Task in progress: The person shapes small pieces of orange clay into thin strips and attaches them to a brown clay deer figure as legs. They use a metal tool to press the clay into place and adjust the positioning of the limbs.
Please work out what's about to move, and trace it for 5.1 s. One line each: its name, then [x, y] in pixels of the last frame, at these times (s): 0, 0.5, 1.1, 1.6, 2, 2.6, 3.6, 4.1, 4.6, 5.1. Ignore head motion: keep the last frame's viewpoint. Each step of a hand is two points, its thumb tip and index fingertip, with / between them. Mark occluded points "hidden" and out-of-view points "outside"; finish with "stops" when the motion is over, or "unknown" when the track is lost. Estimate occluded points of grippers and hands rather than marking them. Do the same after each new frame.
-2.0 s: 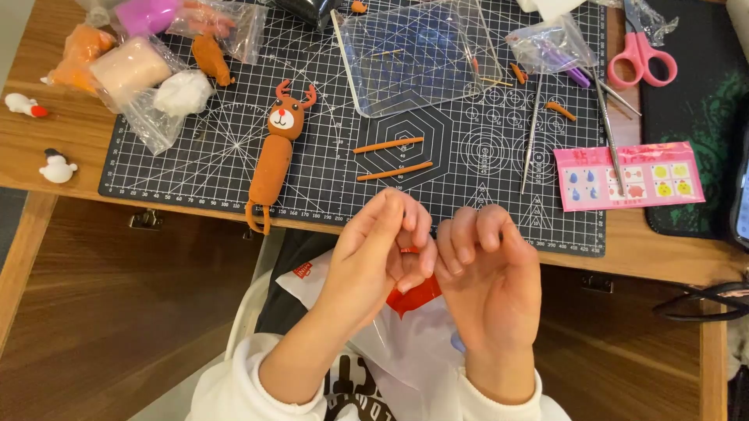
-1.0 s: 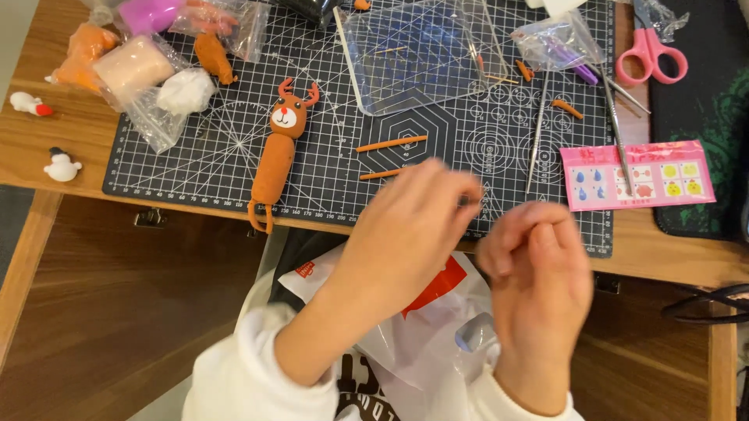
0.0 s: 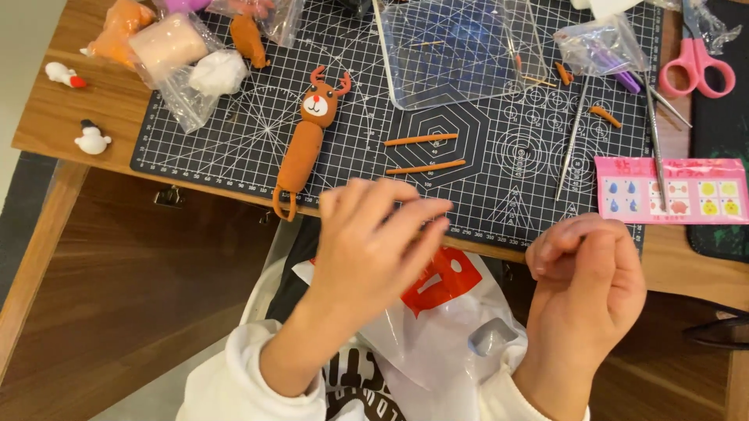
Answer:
left hand: [447, 220]/[444, 205] [442, 186]/[445, 164] [456, 170]/[455, 167] [469, 173]/[468, 176] [526, 239]/[533, 229] [501, 218]/[508, 213] [505, 255]/[517, 236] [518, 266]/[519, 261] [505, 242]/[511, 247] [504, 257]/[515, 246]
right hand: [597, 226]/[565, 251] [563, 229]/[558, 227] [533, 234]/[547, 231] [548, 230]/[547, 227] [531, 230]/[502, 226] [549, 240]/[504, 217] [523, 268]/[504, 246] [533, 274]/[515, 263] [522, 264]/[503, 242] [507, 255]/[532, 248]

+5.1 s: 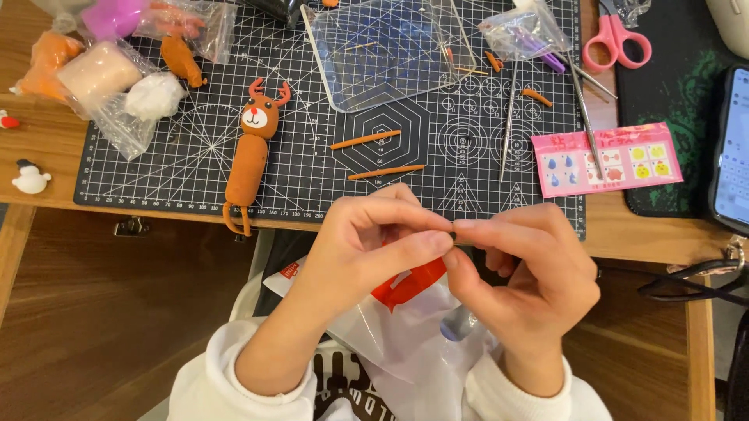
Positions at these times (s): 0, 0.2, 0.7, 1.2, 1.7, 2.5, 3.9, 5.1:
tiny black clay piece: [453, 235] [453, 242] hidden hidden hidden [460, 263] [440, 233] hidden
left hand: [444, 240]/[453, 229] [443, 244]/[453, 238] [450, 246]/[453, 244] [430, 228]/[446, 236] [445, 253]/[452, 263] [445, 254]/[453, 273] [433, 229]/[435, 250] [462, 245]/[478, 247]
right hand: [448, 238]/[468, 228] [451, 241]/[467, 235] [457, 236]/[464, 239] outside [452, 273]/[467, 239] [454, 260]/[467, 259] [440, 241]/[452, 227] [465, 244]/[476, 235]

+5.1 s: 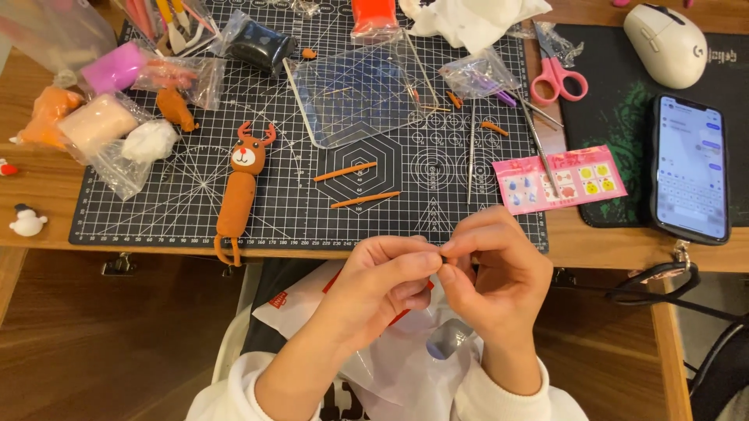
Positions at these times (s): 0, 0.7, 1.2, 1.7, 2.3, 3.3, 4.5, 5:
thin orange clay strip: [365, 199] [365, 199] [365, 199] [365, 199] [365, 199] [365, 199] [371, 193] [392, 235]
tiny black clay piece: hidden hidden [444, 251] [446, 254] [448, 258] hidden hidden [437, 235]
left hand: [435, 260]/[450, 261] [433, 259]/[436, 260] [435, 250]/[444, 261] [436, 251]/[424, 275] [437, 255]/[432, 279] [431, 250]/[441, 258] [388, 196]/[384, 190] [416, 238]/[415, 233]
right hand: [437, 259]/[446, 251] [447, 268]/[454, 243] [444, 255]/[454, 245] [442, 254]/[448, 248] [442, 254]/[453, 253] [445, 264]/[458, 252] [488, 226]/[481, 230] [446, 234]/[443, 230]

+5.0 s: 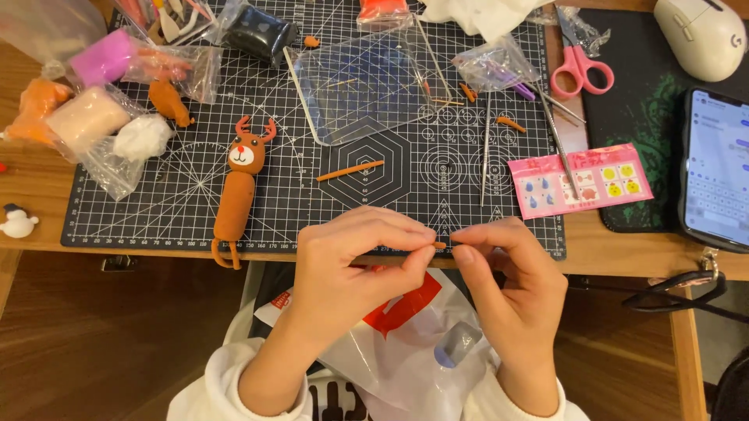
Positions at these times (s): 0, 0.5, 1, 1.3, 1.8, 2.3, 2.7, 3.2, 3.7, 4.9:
thin orange clay strip: [404, 248] [398, 253] [381, 200] [387, 200] [398, 200] [398, 200] [398, 200] [398, 200] [398, 200] [418, 277]
tiny black clay piece: [452, 244] [456, 251] hidden hidden hidden [441, 261] [450, 260] [460, 260] [469, 259] [471, 280]
left hand: [430, 250]/[429, 246] [421, 256]/[436, 229] [392, 214]/[411, 191] [421, 206]/[429, 194] [440, 239]/[445, 236] [441, 253]/[434, 253] [439, 250]/[438, 260] [440, 255]/[442, 259] [426, 247]/[429, 223] [436, 274]/[451, 267]
right hand: [462, 244]/[458, 239] [460, 253]/[464, 252] [515, 241]/[497, 257] [498, 232]/[489, 236] [465, 239]/[457, 282] [459, 254]/[439, 267] [454, 264]/[451, 260] [457, 259]/[447, 260] [473, 264]/[463, 257] [478, 285]/[475, 279]

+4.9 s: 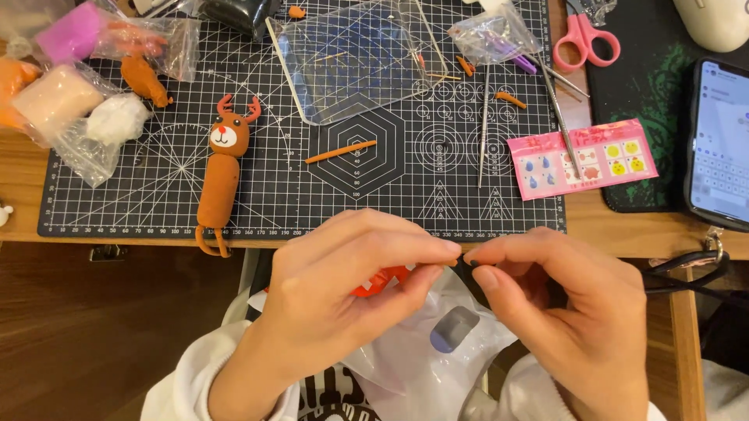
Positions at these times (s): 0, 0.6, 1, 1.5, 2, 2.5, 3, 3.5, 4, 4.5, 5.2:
thin orange clay strip: [415, 262] hidden hidden hidden [410, 272] [407, 283] [408, 287] [410, 290] [411, 294] [404, 292] [394, 290]
tiny black clay piece: [472, 264] [463, 273] [462, 275] [462, 277] [462, 278] [463, 280] [459, 286] [460, 290] [461, 293] hidden hidden
left hand: [436, 259]/[451, 251] [437, 273]/[460, 253] [436, 275]/[463, 255] [436, 275]/[470, 257] [439, 264]/[452, 254] [444, 274]/[443, 266] [444, 277]/[446, 274] [446, 280]/[449, 278] [447, 282]/[452, 281] [444, 281]/[452, 287] [436, 288]/[432, 274]
right hand: [480, 269]/[476, 263] [476, 279]/[467, 265] [475, 280]/[467, 267] [471, 277]/[470, 270] [455, 277]/[474, 256] [463, 281]/[475, 267] [462, 289]/[474, 274] [466, 291]/[476, 276] [465, 295]/[472, 276] [468, 298]/[468, 278] [451, 326]/[482, 274]

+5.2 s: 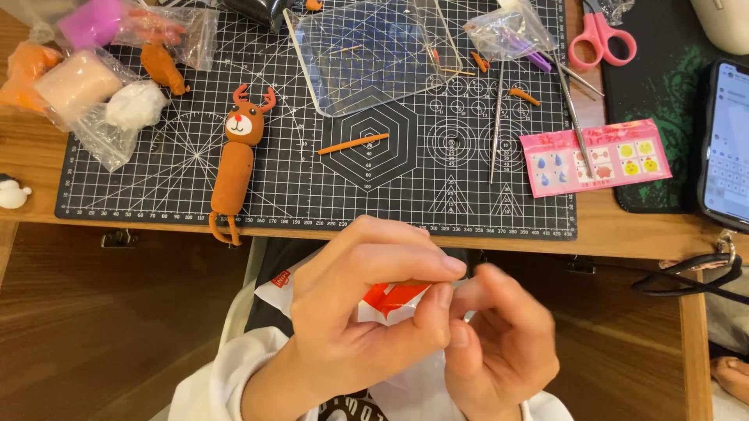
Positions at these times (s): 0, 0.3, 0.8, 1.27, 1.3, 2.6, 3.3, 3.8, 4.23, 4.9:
thin orange clay strip: [410, 283] [412, 264] [416, 235] [418, 213] stops
thin orange clay strip: [353, 144] [353, 144] [353, 144] [353, 144] [353, 144] [432, 268] [428, 279] [399, 209] [379, 162] [379, 162]
tiny black clay piece: hidden hidden hidden hidden hidden [500, 262] [494, 291] [495, 256] [496, 230] [450, 249]
left hand: [450, 283]/[447, 269] [445, 248]/[459, 241] [444, 204]/[450, 189] [371, 162]/[373, 125] [370, 162]/[370, 122] [456, 278]/[468, 251] [444, 277]/[470, 259] [408, 195]/[419, 168] [435, 200]/[437, 178] [448, 242]/[446, 240]
right hand: [460, 323]/[494, 272] [483, 294]/[526, 254] [466, 152]/[470, 134] [531, 140]/[511, 162] [538, 141]/[514, 170] [500, 264]/[505, 255] [488, 294]/[505, 280] [483, 257]/[496, 258] [508, 228]/[481, 237] [477, 239]/[456, 236]

